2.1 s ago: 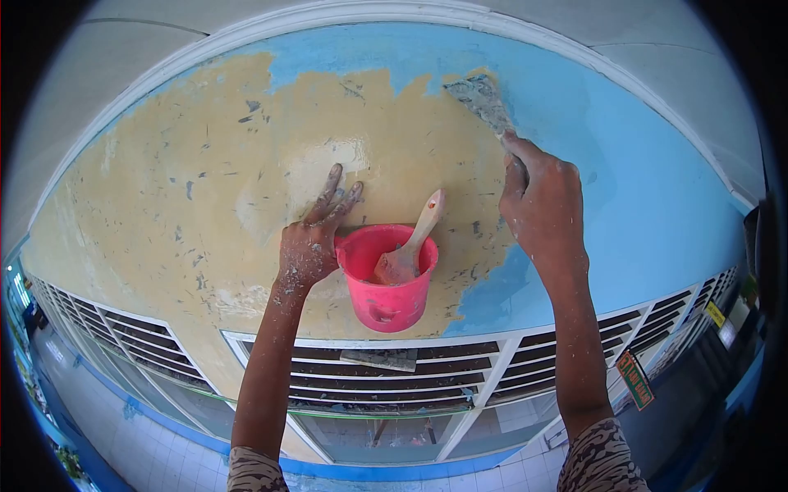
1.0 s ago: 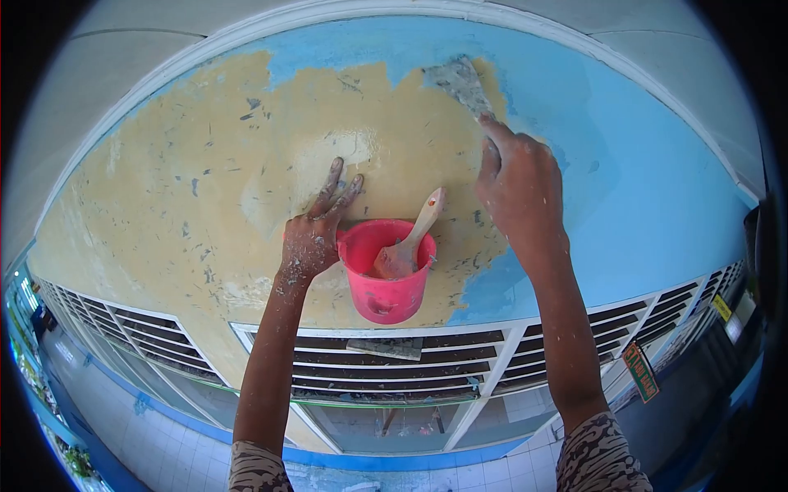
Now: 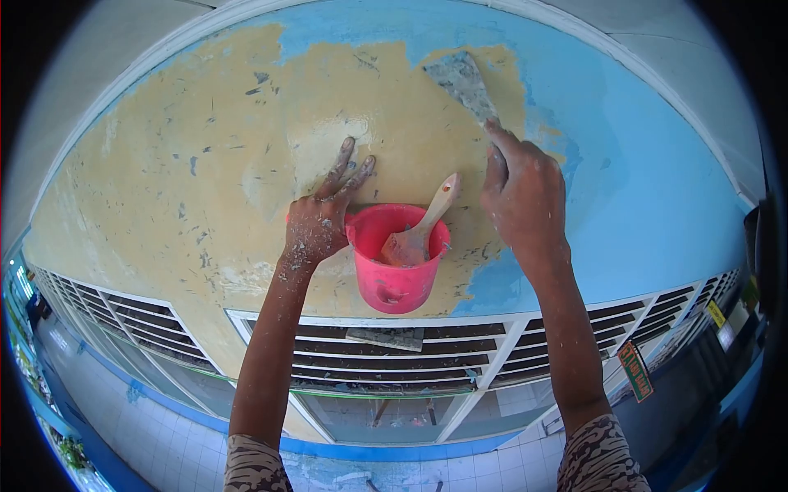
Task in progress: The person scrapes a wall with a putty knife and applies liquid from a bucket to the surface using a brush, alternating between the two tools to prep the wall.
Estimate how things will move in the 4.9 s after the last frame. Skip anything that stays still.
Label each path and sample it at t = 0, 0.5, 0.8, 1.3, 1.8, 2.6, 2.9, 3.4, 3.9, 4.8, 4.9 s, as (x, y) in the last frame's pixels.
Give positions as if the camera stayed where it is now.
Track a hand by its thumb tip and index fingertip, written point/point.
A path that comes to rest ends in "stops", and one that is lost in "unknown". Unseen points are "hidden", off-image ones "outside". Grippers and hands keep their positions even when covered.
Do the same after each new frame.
metal putty knife: (472, 93) (468, 89) (451, 74) (435, 89) (451, 90) (424, 52) (416, 48) (469, 82) (453, 55) (441, 51) (455, 75)
right hand: (486, 170)/(491, 126) (485, 149)/(487, 110) (471, 135)/(468, 97) (470, 154)/(463, 123) (496, 142)/(481, 113) (478, 100)/(461, 76) (472, 92)/(457, 72) (515, 133)/(502, 109) (501, 106)/(487, 82) (480, 107)/(468, 79) (490, 122)/(479, 92)

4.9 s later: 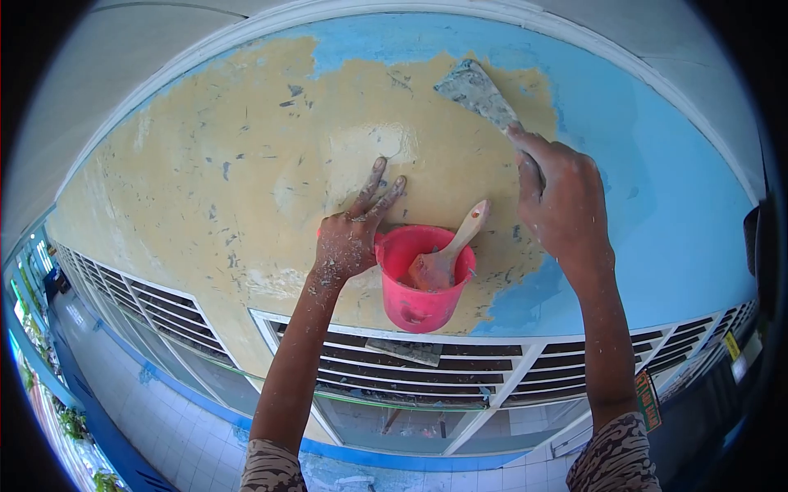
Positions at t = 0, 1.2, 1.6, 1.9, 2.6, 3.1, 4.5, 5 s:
metal putty knife: (488, 102) (482, 91) (467, 76) (464, 66) (459, 67) (450, 49) (485, 77) (471, 79)
right hand: (520, 153)/(510, 121) (521, 140)/(508, 115) (510, 129)/(499, 104) (505, 119)/(491, 93) (502, 112)/(486, 85) (508, 90)/(492, 73) (538, 110)/(519, 92) (528, 121)/(511, 96)

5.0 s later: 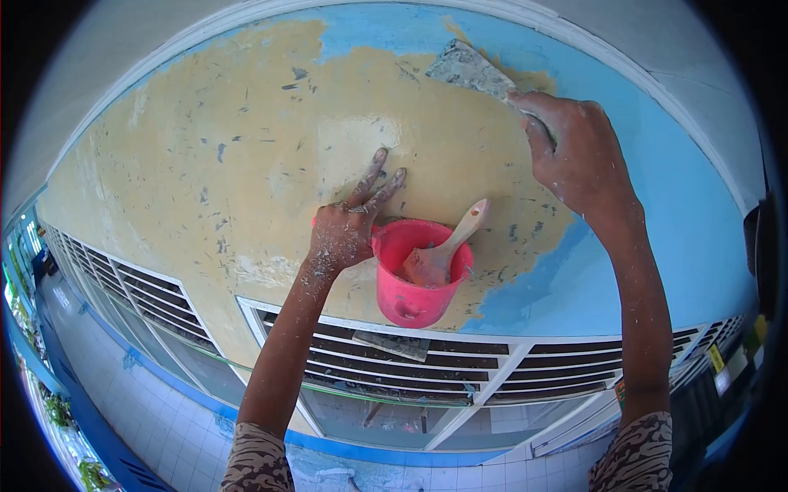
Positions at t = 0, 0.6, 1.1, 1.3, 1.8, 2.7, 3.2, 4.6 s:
metal putty knife: (484, 76) (471, 66) (482, 73) (489, 75) (466, 47) (458, 74) (428, 43) (446, 74)
right hand: (538, 123)/(522, 97) (525, 120)/(508, 97) (527, 119)/(511, 94) (537, 124)/(520, 98) (517, 97)/(502, 76) (505, 120)/(486, 90) (478, 88)/(462, 66) (493, 128)/(478, 101)

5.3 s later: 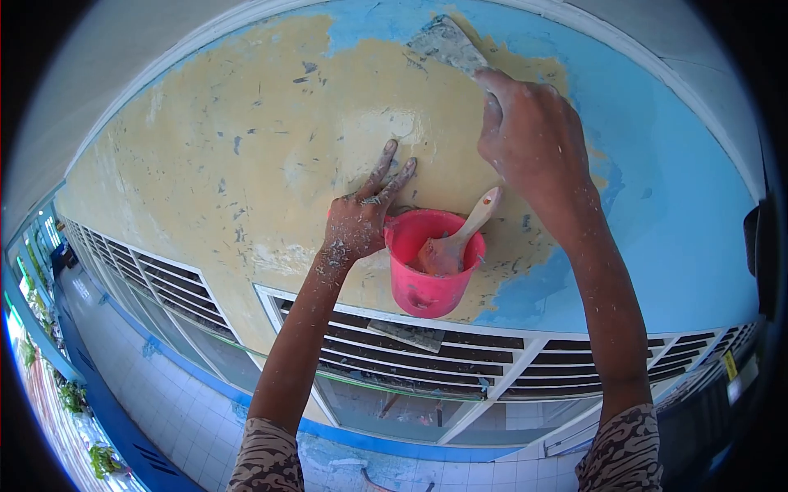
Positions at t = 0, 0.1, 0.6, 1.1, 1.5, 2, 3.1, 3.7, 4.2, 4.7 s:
metal putty knife: (461, 53) (468, 57) (474, 55) (481, 54) (502, 113) (603, 374) (567, 245) (554, 269) (583, 292) (552, 254)
right hand: (501, 114)/(491, 82) (509, 119)/(496, 82) (508, 125)/(503, 86) (507, 121)/(505, 96) (543, 173)/(535, 144) (584, 413)/(579, 397) (557, 305)/(579, 291) (554, 318)/(569, 306) (561, 332)/(579, 316) (545, 299)/(559, 279)

